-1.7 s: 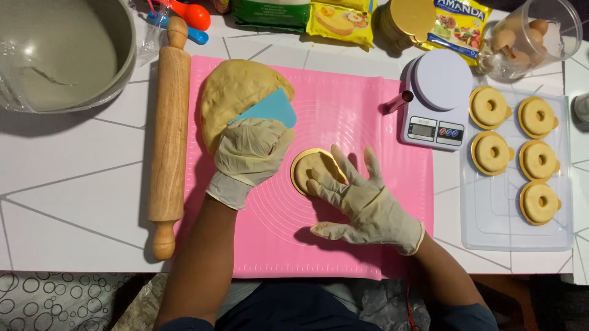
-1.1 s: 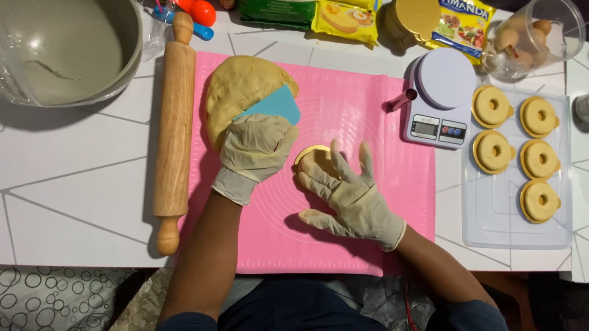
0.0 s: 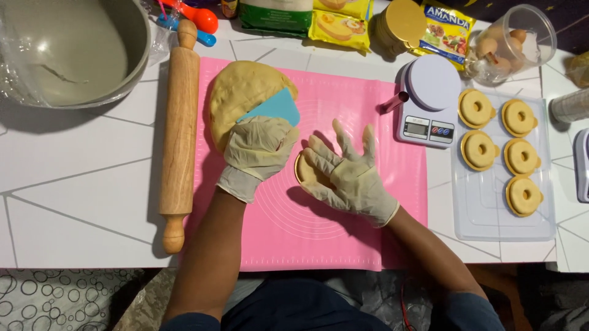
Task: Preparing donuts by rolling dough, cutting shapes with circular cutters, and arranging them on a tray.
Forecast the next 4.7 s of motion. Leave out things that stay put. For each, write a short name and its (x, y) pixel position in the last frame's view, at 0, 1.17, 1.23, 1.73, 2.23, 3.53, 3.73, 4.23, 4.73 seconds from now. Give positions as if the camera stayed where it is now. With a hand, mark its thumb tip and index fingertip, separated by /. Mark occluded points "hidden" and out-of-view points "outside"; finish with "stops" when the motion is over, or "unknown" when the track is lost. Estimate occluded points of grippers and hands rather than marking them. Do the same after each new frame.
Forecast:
left hand: (268, 167)/(257, 168) (272, 157)/(260, 159) (281, 150)/(268, 153) (295, 140)/(280, 143) unknown
right hand: (309, 189)/(304, 148) (320, 205)/(316, 156) (320, 207)/(316, 159) (330, 202)/(330, 150) (317, 218)/(316, 167) (302, 218)/(301, 167) (297, 219)/(298, 166) (347, 219)/(363, 174) (294, 212)/(304, 170)

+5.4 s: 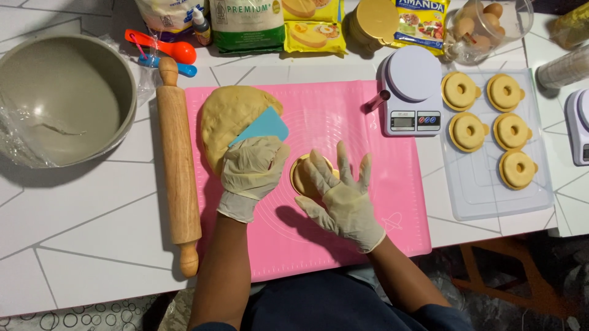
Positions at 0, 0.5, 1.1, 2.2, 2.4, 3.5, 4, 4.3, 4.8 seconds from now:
right hand: (297, 204)/(304, 162) (287, 209)/(293, 168) (288, 202)/(290, 163) (305, 213)/(307, 167) (306, 212)/(308, 168) (316, 204)/(322, 155) (316, 201)/(324, 154) (314, 198)/(322, 150) (312, 201)/(320, 148)

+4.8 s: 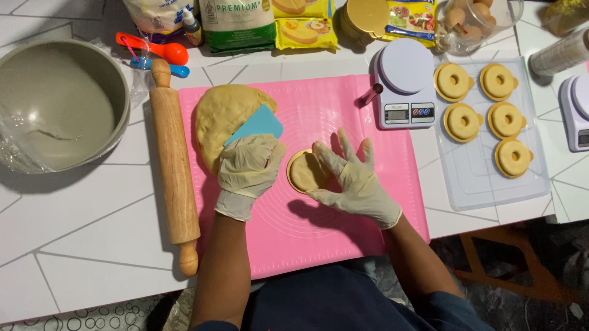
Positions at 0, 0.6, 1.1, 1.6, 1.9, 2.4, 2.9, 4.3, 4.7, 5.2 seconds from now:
right hand: (312, 197)/(317, 144) (317, 215)/(326, 162) (307, 228)/(309, 183) (299, 218)/(302, 176) (293, 213)/(295, 169) (289, 211)/(290, 167) (299, 197)/(301, 158) (332, 179)/(334, 145) (303, 210)/(303, 170) (306, 198)/(306, 160)

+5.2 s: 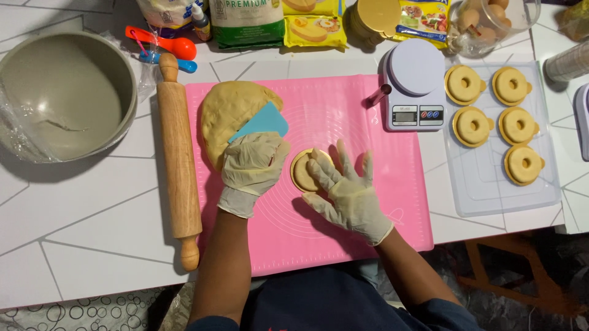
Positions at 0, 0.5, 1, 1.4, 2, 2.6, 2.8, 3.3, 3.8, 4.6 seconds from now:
small metal tube cutter: (377, 96) (377, 96) (369, 107) (361, 116) (318, 169) (319, 171) (319, 171) (312, 169) (317, 170) (311, 170)
right hand: (307, 198)/(309, 160) (344, 171)/(348, 167) (378, 97)/(385, 70) (360, 116)/(362, 100) (321, 172)/(322, 153) (313, 171)/(314, 156) (315, 172)/(316, 154) (314, 174)/(312, 165) (316, 175)/(311, 160) (318, 171)/(316, 168)

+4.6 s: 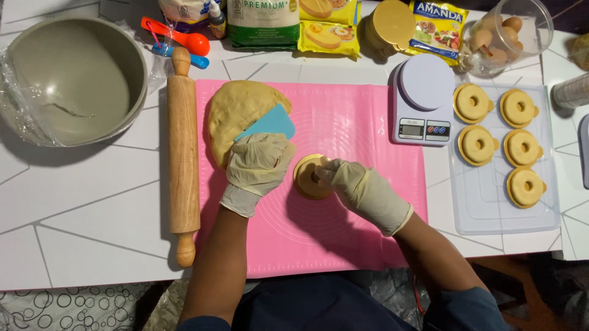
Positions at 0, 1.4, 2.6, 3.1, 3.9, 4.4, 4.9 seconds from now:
small metal tube cutter: (317, 176) (315, 180) (315, 177) (314, 178) (315, 180) (321, 149) (314, 155)
left hand: (287, 151)/(281, 140) (286, 149)/(272, 164) (293, 153)/(280, 153) (287, 150)/(276, 158) (287, 151)/(279, 155) (300, 160)/(300, 141) (308, 158)/(306, 134)
right hand: (323, 177)/(321, 174) (328, 182)/(328, 176) (312, 179)/(319, 173) (319, 182)/(322, 181) (320, 180)/(319, 179) (327, 134)/(323, 133) (320, 144)/(320, 141)

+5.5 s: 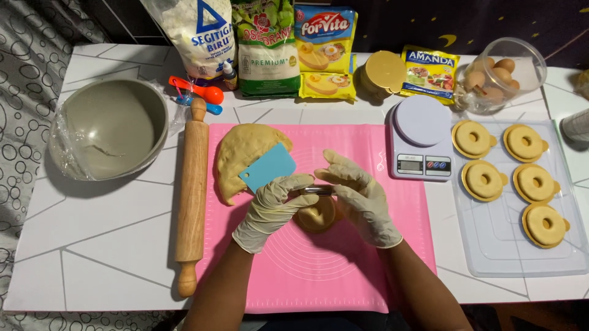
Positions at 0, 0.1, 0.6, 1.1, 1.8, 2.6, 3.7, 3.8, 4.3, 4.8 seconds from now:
small metal tube cutter: (318, 190) (320, 194) (321, 199) (313, 188) (371, 149) (386, 152) (386, 145) stops
left hand: (313, 200)/(315, 181) (316, 195)/(312, 176) (320, 212)/(322, 193) (290, 180)/(294, 173) (247, 181)/(236, 171) (252, 182)/(245, 180) (270, 199)/(261, 207) (269, 196)/(260, 205) (292, 208)/(279, 213) (294, 210)/(283, 215)
right hand: (333, 190)/(336, 176) (337, 193)/(337, 178) (324, 201)/(317, 183) (316, 198)/(318, 183) (370, 151)/(382, 140) (396, 154)/(384, 147) (365, 158)/(363, 142) (361, 165)/(359, 165) (344, 226)/(353, 220) (332, 226)/(341, 213)

